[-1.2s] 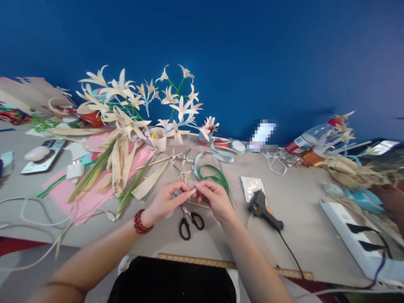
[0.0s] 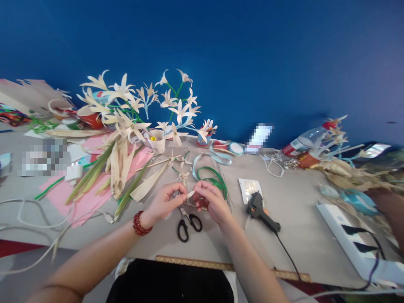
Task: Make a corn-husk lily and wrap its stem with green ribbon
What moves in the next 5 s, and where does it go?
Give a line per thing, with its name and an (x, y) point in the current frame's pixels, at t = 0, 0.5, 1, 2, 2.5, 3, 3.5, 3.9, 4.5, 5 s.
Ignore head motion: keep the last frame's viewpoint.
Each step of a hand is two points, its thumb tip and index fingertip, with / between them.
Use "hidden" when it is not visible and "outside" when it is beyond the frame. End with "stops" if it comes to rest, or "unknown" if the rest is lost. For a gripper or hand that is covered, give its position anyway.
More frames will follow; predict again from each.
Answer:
black-handled scissors: (186, 221) (186, 221) (186, 221) (186, 221) (186, 221) (189, 223) (200, 224) (215, 233) (204, 228) (210, 229)
small corn-husk petal: (191, 194) (196, 193) (176, 181) (169, 185) stops
narrow corn-husk strip: hidden (187, 192) (187, 192) (200, 184) (198, 191) (193, 190) (190, 189) (187, 189) (190, 189) (196, 190)
left hand: (186, 194)/(185, 199) (185, 190)/(185, 195) (173, 182)/(172, 186) (165, 185)/(165, 187) (198, 205)/(195, 207) (192, 199)/(189, 202) (189, 201)/(187, 194) (193, 199)/(189, 203) (199, 198)/(195, 201) (204, 200)/(199, 204)
right hand: (195, 189)/(197, 193) (200, 187)/(203, 190) (196, 187)/(195, 189) (204, 196)/(205, 201) (200, 204)/(200, 209) (192, 232)/(197, 225) (204, 233)/(206, 233) (216, 250)/(216, 245) (202, 241)/(205, 237) (206, 234)/(212, 242)

